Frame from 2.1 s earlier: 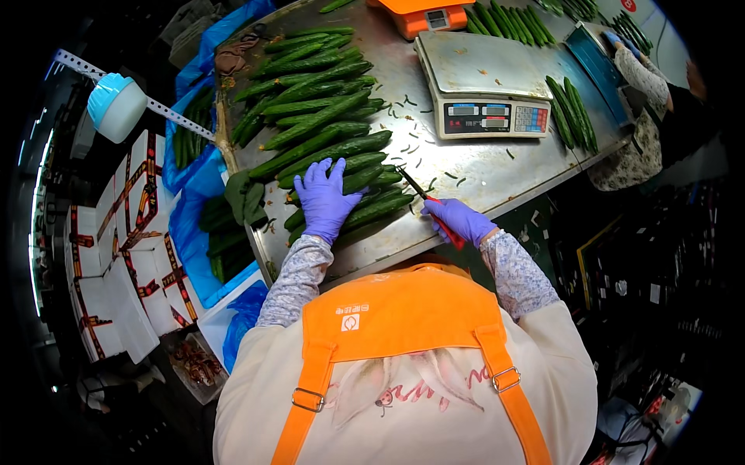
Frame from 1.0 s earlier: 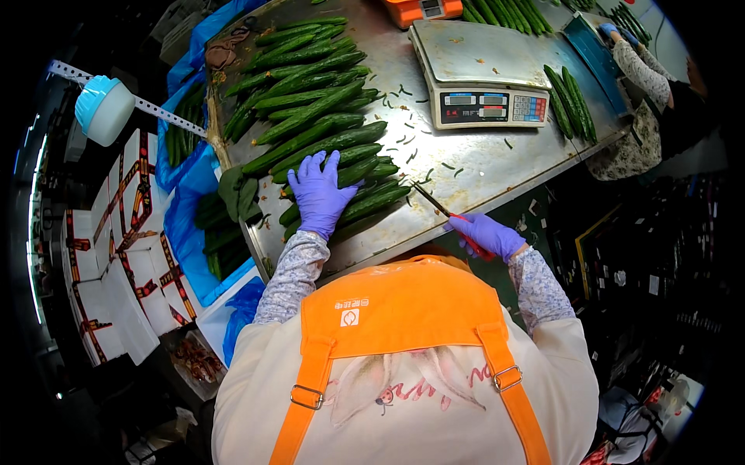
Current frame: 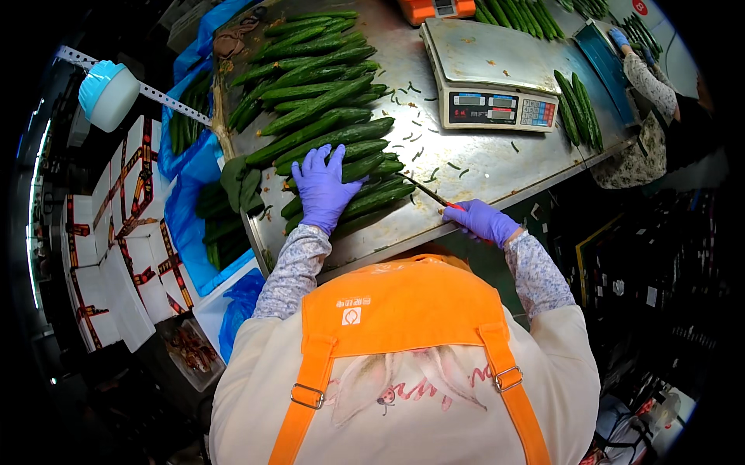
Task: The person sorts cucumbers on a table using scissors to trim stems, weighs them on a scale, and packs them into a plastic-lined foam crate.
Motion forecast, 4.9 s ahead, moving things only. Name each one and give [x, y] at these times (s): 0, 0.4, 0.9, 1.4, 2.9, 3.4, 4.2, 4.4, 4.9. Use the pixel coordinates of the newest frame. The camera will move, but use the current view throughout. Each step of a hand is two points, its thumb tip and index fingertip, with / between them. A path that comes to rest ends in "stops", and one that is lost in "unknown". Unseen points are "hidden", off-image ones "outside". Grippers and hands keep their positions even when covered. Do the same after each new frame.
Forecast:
red-handled scissors: [446, 205] [432, 214] [412, 216] [413, 223] [426, 233] [445, 236] [463, 195] [449, 186] [435, 172]
left hand: [362, 180]/[339, 147] [362, 179]/[339, 147] [363, 178]/[341, 146] [363, 179]/[341, 145] [384, 196]/[360, 151] [372, 165]/[369, 156] [368, 175]/[356, 159] [382, 191]/[367, 185] [385, 191]/[370, 184]
right hand: [445, 212]/[450, 224] [437, 222]/[444, 221] [417, 222]/[428, 216] [422, 230]/[426, 238] [425, 239]/[433, 245] [445, 247]/[448, 253] [448, 213]/[449, 228] [436, 200]/[438, 217] [425, 181]/[439, 203]

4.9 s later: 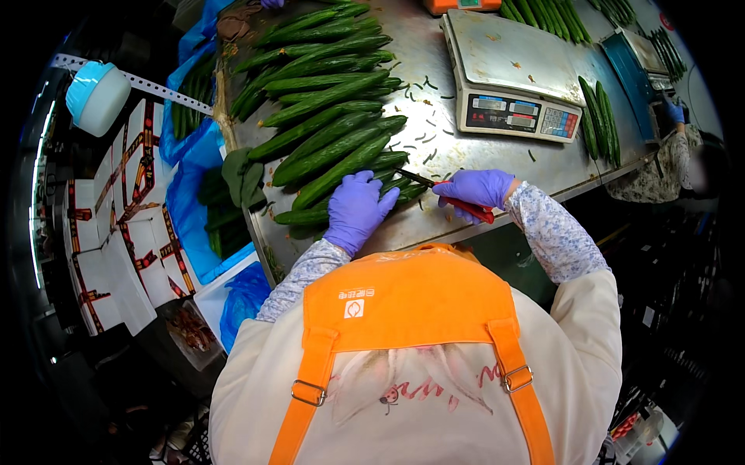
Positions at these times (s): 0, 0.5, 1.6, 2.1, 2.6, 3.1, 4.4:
red-handled scissors: [448, 192] [495, 174] [513, 169] stops
green cucumber: hidden [343, 172] [344, 203] [340, 204] [324, 184] [330, 164] [514, 38]
green cucumber: hidden hidden [349, 170] [349, 170] [323, 161] [333, 151] [525, 34]
left hand: [392, 194]/[377, 184] [300, 194]/[283, 180] [280, 189]/[306, 208] [261, 190]/[280, 200] [272, 168]/[286, 181] [272, 178]/[300, 171] [379, 234]/[364, 194]
right hand: [435, 187]/[448, 210] [500, 193]/[509, 169] [393, 203]/[377, 177] [395, 203]/[378, 178] [365, 168]/[353, 147] [378, 161]/[376, 136] [509, 60]/[542, 57]

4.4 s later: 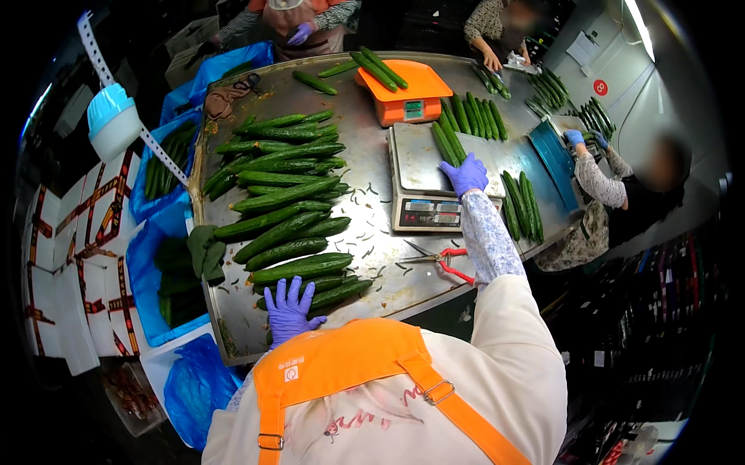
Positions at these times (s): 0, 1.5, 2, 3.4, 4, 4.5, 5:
green cucumber: [445, 146] [446, 164] stops
green cucumber: [454, 142] [472, 162] stops
long green cucumber: [300, 269] [300, 269] [300, 269] [300, 269] [490, 138] [497, 135] [483, 142]
left hand: [322, 320]/[310, 283] [318, 300]/[312, 279] [331, 306]/[309, 282] [318, 308]/[297, 285] stops
right hand: [440, 166]/[469, 159] [470, 221]/[478, 208] [361, 234]/[346, 220] [430, 187]/[443, 191] [498, 161]/[491, 168] [504, 162]/[498, 167] [495, 168]/[488, 170]

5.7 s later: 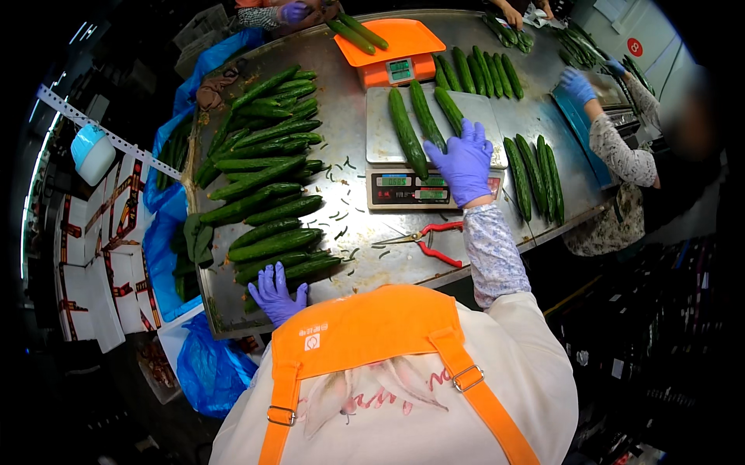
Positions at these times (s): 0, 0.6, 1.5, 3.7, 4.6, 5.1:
green cucumber: [407, 133] [407, 133] [407, 133] [556, 186] hidden hidden
green cucumber: [427, 120] [295, 163] hidden hidden hidden hidden
long green cucumber: [455, 119] [456, 129] [444, 119] [574, 186] hidden hidden
right hand: [431, 146]/[453, 147] [347, 200]/[358, 184] [445, 131]/[457, 133] [567, 195]/[578, 181] [302, 248]/[293, 200] [307, 250]/[286, 228]

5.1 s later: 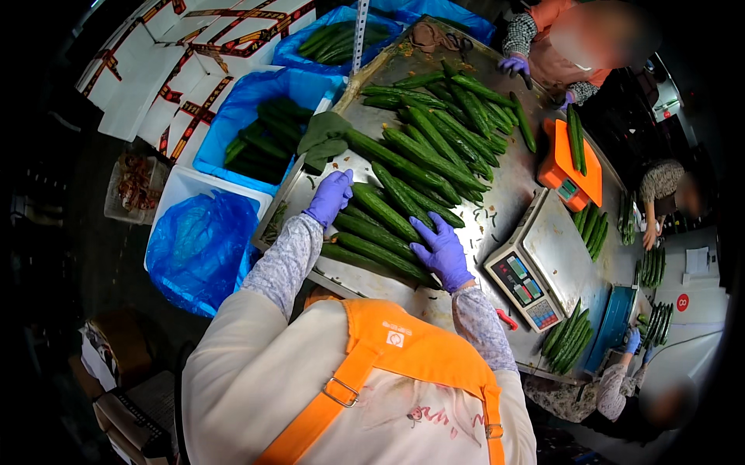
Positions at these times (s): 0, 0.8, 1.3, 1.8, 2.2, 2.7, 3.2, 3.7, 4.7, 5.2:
bright green cucumber: [385, 214] [386, 214] [392, 229] [546, 246] [560, 248] [559, 260] stops
dark green cucumber: [402, 195] [403, 193] [401, 214] [561, 246] [568, 249] [562, 264] [562, 259] [565, 257] [572, 269] [572, 269]
dark green cucumber: hidden hidden hidden hidden hidden [399, 220] [399, 220] [445, 240] [409, 193] [409, 193]
green cucumber: hidden hidden hidden hidden hidden hidden hidden hidden [400, 217] [449, 247]
left hand: [350, 172]/[352, 181] [359, 214]/[346, 188] [372, 266]/[380, 228] [382, 274]/[398, 241] [377, 271]/[397, 236] unknown
right hand: [413, 247]/[416, 216] [406, 243]/[415, 225] [397, 261]/[412, 251] [527, 274]/[538, 277] [545, 263]/[556, 269] [578, 281]/[579, 270] [561, 279]/[566, 281] [553, 281]/[560, 280] [426, 253]/[427, 256] [459, 291]/[446, 297]

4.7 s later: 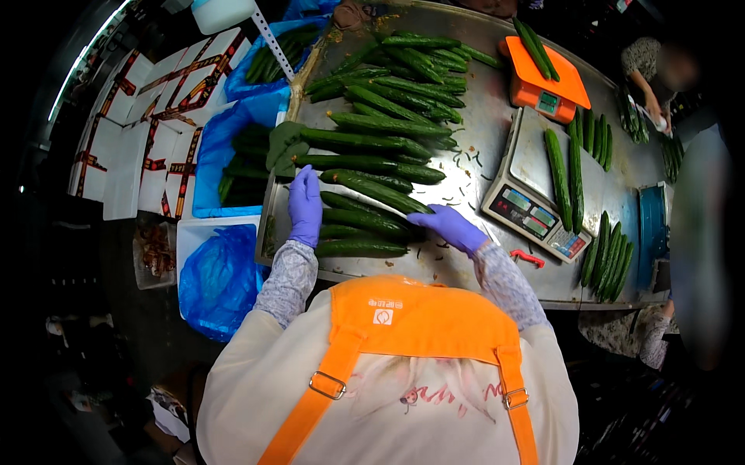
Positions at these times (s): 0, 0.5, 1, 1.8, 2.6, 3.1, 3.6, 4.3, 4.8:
bright green cucumber: [559, 178] [559, 178] [559, 178] [559, 178] [559, 178] [564, 176] [563, 175] [566, 172] [565, 154]
dark green cucumber: [576, 183] [576, 183] [576, 183] [580, 178] [391, 214] [459, 202] [443, 193] [354, 192] [353, 192]
green cucumber: [375, 192] [427, 203] [509, 180] [543, 170] [543, 170] [543, 170] [543, 170] [544, 163] [557, 156]
left hand: [314, 174]/[309, 165] [394, 140]/[405, 164] [407, 126]/[415, 126] [404, 194]/[404, 196] [368, 217]/[389, 196] [454, 212]/[475, 193] [448, 200]/[463, 192] [369, 202]/[368, 177] [364, 234]/[363, 209]
right hand: [411, 217]/[419, 220] [457, 244]/[447, 255] [508, 218]/[504, 224] [588, 200]/[574, 214] [452, 244]/[442, 226] [561, 208]/[575, 204] [560, 208]/[568, 204] [536, 187]/[556, 177] [565, 182]/[568, 176]

